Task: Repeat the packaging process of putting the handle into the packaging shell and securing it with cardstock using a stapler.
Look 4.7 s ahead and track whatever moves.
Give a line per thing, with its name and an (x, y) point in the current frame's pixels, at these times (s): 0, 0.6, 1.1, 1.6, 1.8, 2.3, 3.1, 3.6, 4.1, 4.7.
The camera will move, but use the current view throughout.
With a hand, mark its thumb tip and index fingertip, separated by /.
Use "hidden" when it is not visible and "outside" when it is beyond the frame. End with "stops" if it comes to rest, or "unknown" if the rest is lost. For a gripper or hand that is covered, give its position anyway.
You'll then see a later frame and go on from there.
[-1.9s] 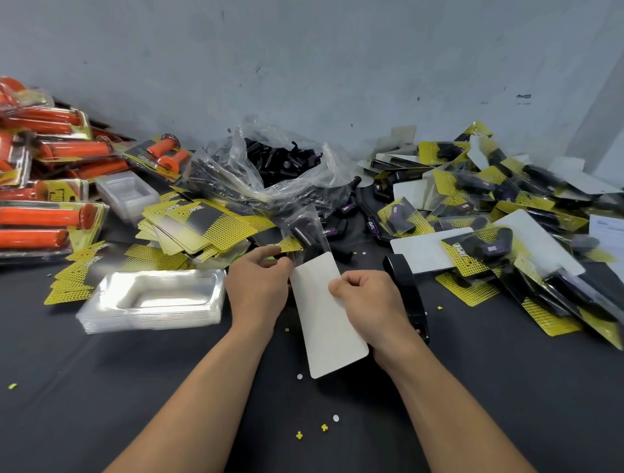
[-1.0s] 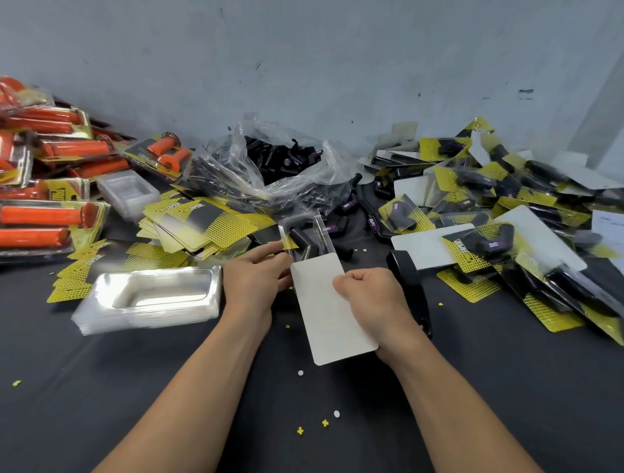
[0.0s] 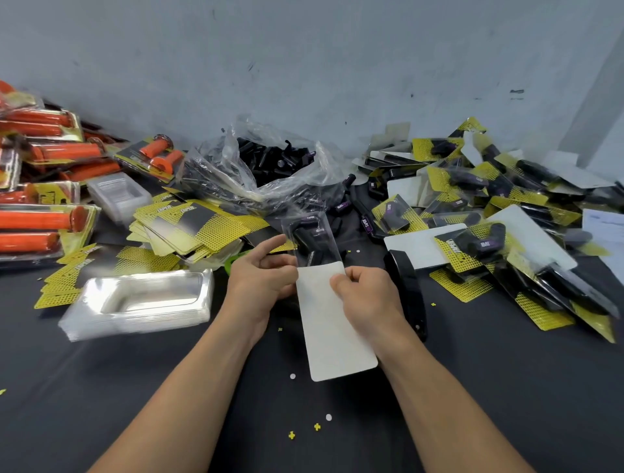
yellow and black backing card with white back: (334, 321) (327, 315) (316, 293) (296, 288) (296, 281) (295, 283) (302, 286) (303, 286) (310, 277) (306, 257)
clear blister shell containing a black handle: (317, 257) (322, 260) (308, 270) (292, 283) (294, 280) (294, 282) (301, 285) (302, 285) (309, 277) (315, 257)
left hand: (294, 277)/(285, 240) (310, 289)/(297, 235) (277, 246)/(284, 255) (265, 240)/(266, 249) (280, 242)/(279, 241) (273, 238)/(272, 244) (268, 246)/(267, 235) (273, 249)/(268, 242) (264, 247)/(268, 246) (300, 236)/(313, 248)
right hand: (337, 276)/(343, 297) (334, 264)/(345, 300) (313, 285)/(309, 292) (303, 305)/(302, 314) (311, 293)/(318, 314) (310, 297)/(322, 314) (314, 297)/(314, 309) (315, 295)/(321, 308) (326, 277)/(325, 279) (307, 292)/(310, 291)

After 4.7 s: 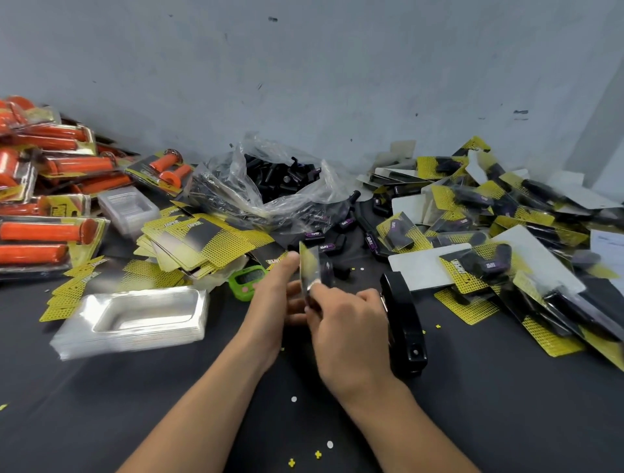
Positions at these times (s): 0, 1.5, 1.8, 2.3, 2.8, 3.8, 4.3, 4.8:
yellow and black backing card with white back: (309, 276) (308, 275) (303, 269) (303, 269) (289, 264) (298, 259) stops
clear blister shell containing a black handle: (318, 276) (308, 276) (303, 271) (305, 270) (288, 266) (297, 261) stops
black stapler: (403, 322) (403, 322) (403, 322) (392, 328) (360, 315) (337, 322) stops
left hand: (304, 254)/(317, 266) (308, 273)/(307, 264) (308, 279)/(308, 259) (311, 281)/(311, 254) (284, 263)/(291, 248) (295, 264)/(301, 244) stops
right hand: (310, 311)/(313, 311) (330, 306)/(327, 304) (325, 308)/(321, 296) (384, 273)/(398, 298) (325, 320)/(346, 290) (303, 335)/(322, 291) (302, 331)/(322, 290) (304, 321)/(324, 291)

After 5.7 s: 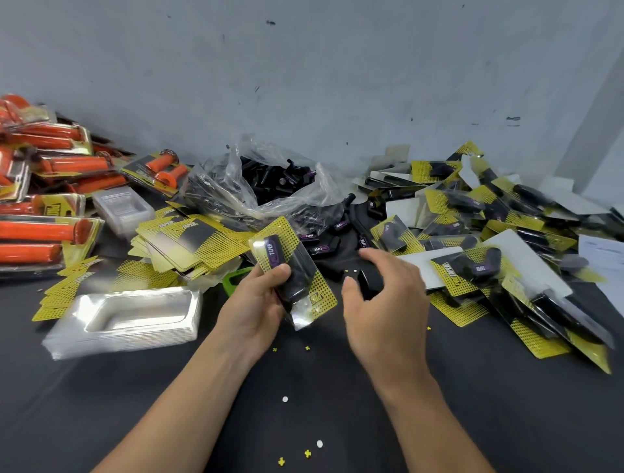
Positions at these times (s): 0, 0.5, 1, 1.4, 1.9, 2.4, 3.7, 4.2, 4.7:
yellow and black backing card with white back: (293, 273) (296, 292) (310, 277) (316, 270) (432, 205) (498, 346) stops
clear blister shell containing a black handle: (292, 274) (295, 293) (311, 278) (309, 273) (425, 206) (550, 346) stops
black stapler: (372, 297) (383, 312) stops
clear plastic blister shell: (132, 311) (132, 311) (132, 311) (132, 311) (132, 311) (132, 311) (139, 293) (138, 293) (264, 216)
left hand: (291, 272)/(296, 254) (267, 248)/(280, 251) (261, 267)/(263, 257) (261, 255)/(270, 257) (290, 272)/(301, 267) (286, 284)/(294, 278) unknown
right hand: (347, 277)/(358, 252) (306, 326)/(304, 315) (344, 274)/(335, 273) (330, 288)/(336, 300) (362, 250)/(355, 254) (306, 306)/(297, 288) (177, 325)/(177, 314) (191, 313)/(188, 311) (274, 254)/(262, 248)

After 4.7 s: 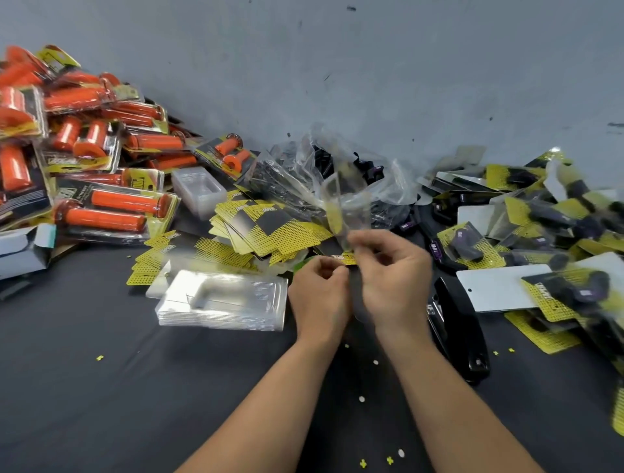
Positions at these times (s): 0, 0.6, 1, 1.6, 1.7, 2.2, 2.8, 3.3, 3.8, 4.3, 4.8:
clear plastic blister shell: (349, 210) (365, 318) (357, 317) (362, 325) (362, 327) (344, 306) (357, 308) (363, 318) (366, 320) (367, 311) (370, 311)
yellow and black backing card with white back: (338, 254) (338, 254) (333, 253) (364, 257) (366, 258) (378, 333) (382, 338) stops
yellow and black backing card with white back: hidden hidden hidden (371, 255) (388, 252) (383, 259) stops
black angled handle with purple label: (393, 271) (393, 271) (393, 271) (393, 271) (393, 271) (393, 271) (399, 276) (403, 279) (418, 284) (387, 303) (411, 270)
left hand: (339, 259)/(349, 264) (344, 299)/(355, 257) (338, 306)/(337, 266) (335, 297)/(346, 275) (334, 296)/(346, 272) (325, 294)/(329, 264) (348, 287)/(333, 249) (344, 286)/(349, 271) (351, 284)/(357, 268) (352, 277)/(363, 264) (347, 278)/(352, 258)
right hand: (355, 250)/(347, 243) (385, 284)/(382, 253) (347, 269)/(343, 246) (376, 281)/(388, 291) (391, 280)/(398, 286) (359, 374)/(351, 339) (397, 297)/(389, 278) (405, 299)/(393, 274) (427, 278)/(419, 260) (363, 306)/(369, 293) (406, 288)/(429, 251)

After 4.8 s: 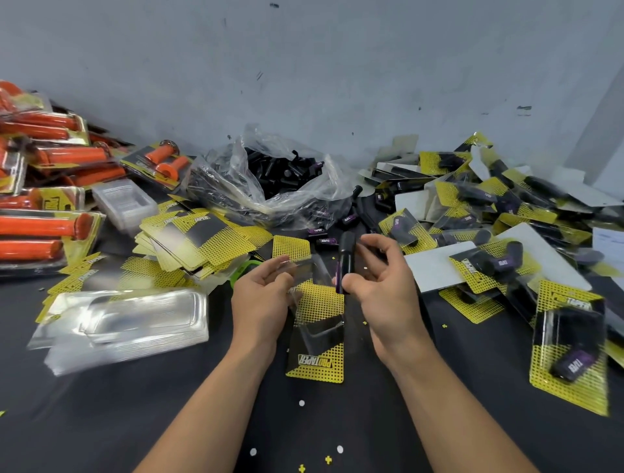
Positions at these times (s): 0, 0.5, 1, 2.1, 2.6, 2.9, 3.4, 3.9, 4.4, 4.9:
clear plastic blister shell: (316, 307) (315, 305) (311, 299) (286, 287) (269, 279) (269, 280) (269, 280) (281, 272) (272, 273) (287, 275)
yellow and black backing card with white back: (317, 333) (317, 333) (317, 333) (316, 333) (319, 331) (312, 318) (347, 264) (302, 328) (307, 317) (313, 338)
black angled handle with purple label: (345, 261) (332, 277) (310, 299) (269, 256) (258, 255) (254, 253) (257, 253) (263, 248) (260, 245) (274, 251)
left hand: (288, 277)/(290, 257) (283, 267)/(279, 252) (293, 275)/(294, 256) (274, 269)/(256, 244) (262, 267)/(238, 244) (259, 266)/(234, 243) (262, 266)/(234, 243) (270, 263)/(252, 244) (267, 262)/(250, 242) (279, 266)/(266, 246)
right hand: (342, 280)/(358, 241) (328, 281)/(350, 261) (303, 293)/(315, 303) (323, 291)/(322, 287) (315, 346)/(314, 288) (269, 352)/(313, 292) (365, 284)/(357, 286) (303, 318)/(300, 336) (318, 307)/(322, 321) (308, 307)/(313, 316)

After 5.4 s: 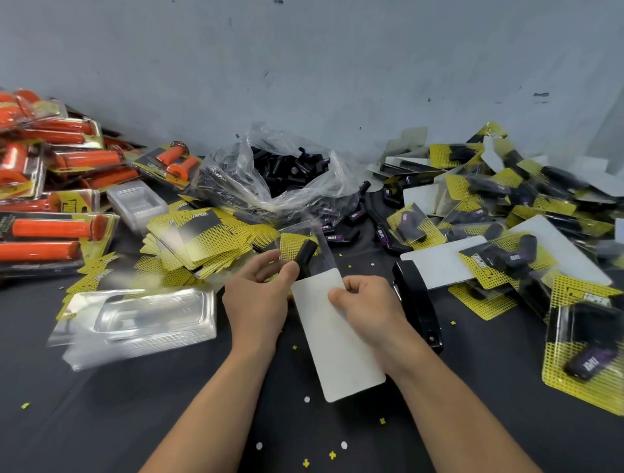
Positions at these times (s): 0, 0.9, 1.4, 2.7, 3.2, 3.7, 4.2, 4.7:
clear plastic blister shell: (311, 263) (326, 266) (327, 266) (322, 280) (321, 277) (324, 283) (324, 280) (332, 276)
yellow and black backing card with white back: (337, 335) (348, 323) (345, 328) (336, 325) (330, 312) (325, 284) (325, 280) (333, 276)
black angled handle with purple label: (304, 257) (319, 257) (321, 256) (318, 260) (318, 251) hidden hidden hidden
left hand: (296, 262)/(284, 250) (306, 292)/(305, 258) (314, 312)/(305, 253) (302, 278)/(293, 247) (298, 278)/(287, 240) (303, 273)/(286, 234) (300, 276)/(290, 239) (319, 307)/(295, 228)
right hand: (334, 294)/(332, 305) (344, 292)/(338, 300) (348, 289)/(359, 305) (333, 275)/(361, 316) (326, 285)/(342, 315) (331, 280)/(332, 307) (334, 272)/(360, 315) (341, 266)/(357, 313)

